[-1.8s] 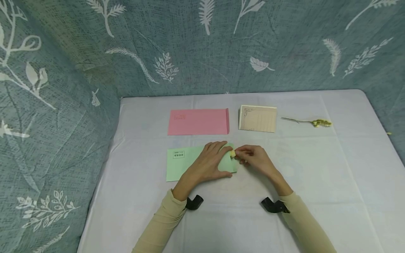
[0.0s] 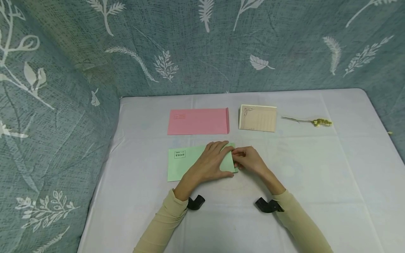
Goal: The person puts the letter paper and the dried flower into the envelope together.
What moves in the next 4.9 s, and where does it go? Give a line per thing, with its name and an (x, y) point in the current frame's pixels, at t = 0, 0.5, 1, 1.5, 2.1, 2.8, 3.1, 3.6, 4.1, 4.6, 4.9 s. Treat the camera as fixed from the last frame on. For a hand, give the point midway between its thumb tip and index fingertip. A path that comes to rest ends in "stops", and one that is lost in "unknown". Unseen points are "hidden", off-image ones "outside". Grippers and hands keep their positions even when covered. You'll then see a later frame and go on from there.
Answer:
left hand: (225, 161) (226, 162) (225, 164) (225, 161) (220, 141) (217, 121) stops
right hand: (223, 154) (227, 152) (230, 148) (232, 142) (229, 129) (221, 115) (220, 115) (221, 115) (217, 118) stops

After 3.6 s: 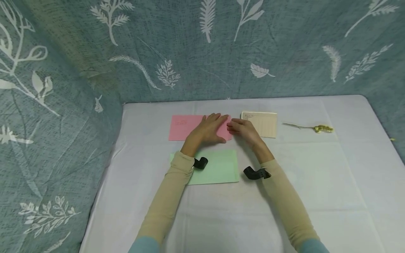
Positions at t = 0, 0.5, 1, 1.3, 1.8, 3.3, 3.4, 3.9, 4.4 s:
right hand: (222, 121) (218, 124) (217, 127) (217, 126) (226, 125) (266, 123) stops

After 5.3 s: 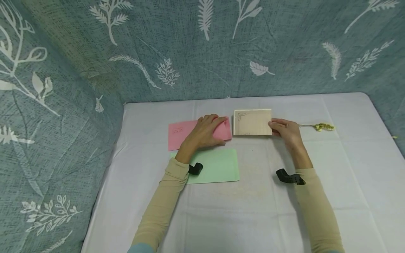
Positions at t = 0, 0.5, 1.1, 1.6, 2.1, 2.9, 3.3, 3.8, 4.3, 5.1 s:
folded beige letter paper: (252, 122) (248, 125) (245, 129) (245, 129) (239, 131) (236, 129) (237, 129) (236, 130) (234, 131) hidden
right hand: (260, 121) (255, 124) (253, 128) (252, 128) (247, 129) (239, 129) (236, 129) (232, 130) (227, 131) (225, 132)

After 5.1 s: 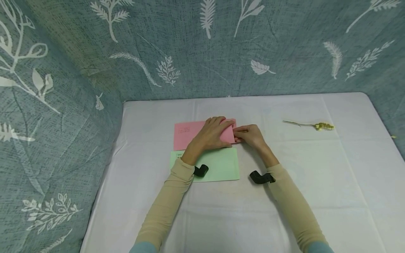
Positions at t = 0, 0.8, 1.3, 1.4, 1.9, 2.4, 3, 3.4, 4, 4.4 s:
yellow dried flower sprig: (315, 126) (315, 126) (315, 126) (315, 126) (315, 126) (315, 126) (314, 125) (314, 124) (308, 120) (302, 123)
right hand: (225, 132) (232, 127) (254, 123) (259, 122) (283, 122) (309, 118) (313, 126) (312, 127) (308, 123) (301, 125)

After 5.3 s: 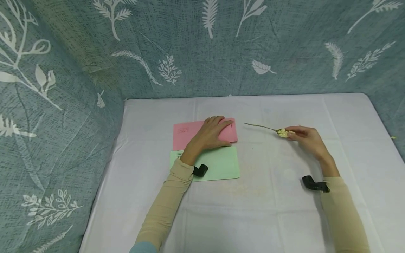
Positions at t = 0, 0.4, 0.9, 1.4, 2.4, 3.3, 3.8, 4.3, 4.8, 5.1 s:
yellow dried flower sprig: (277, 131) (269, 133) (262, 132) (255, 127) (242, 126) (238, 131) stops
right hand: (276, 132) (268, 133) (261, 132) (254, 126) (240, 125) (233, 128) (228, 126) (227, 125) (232, 125) (233, 127)

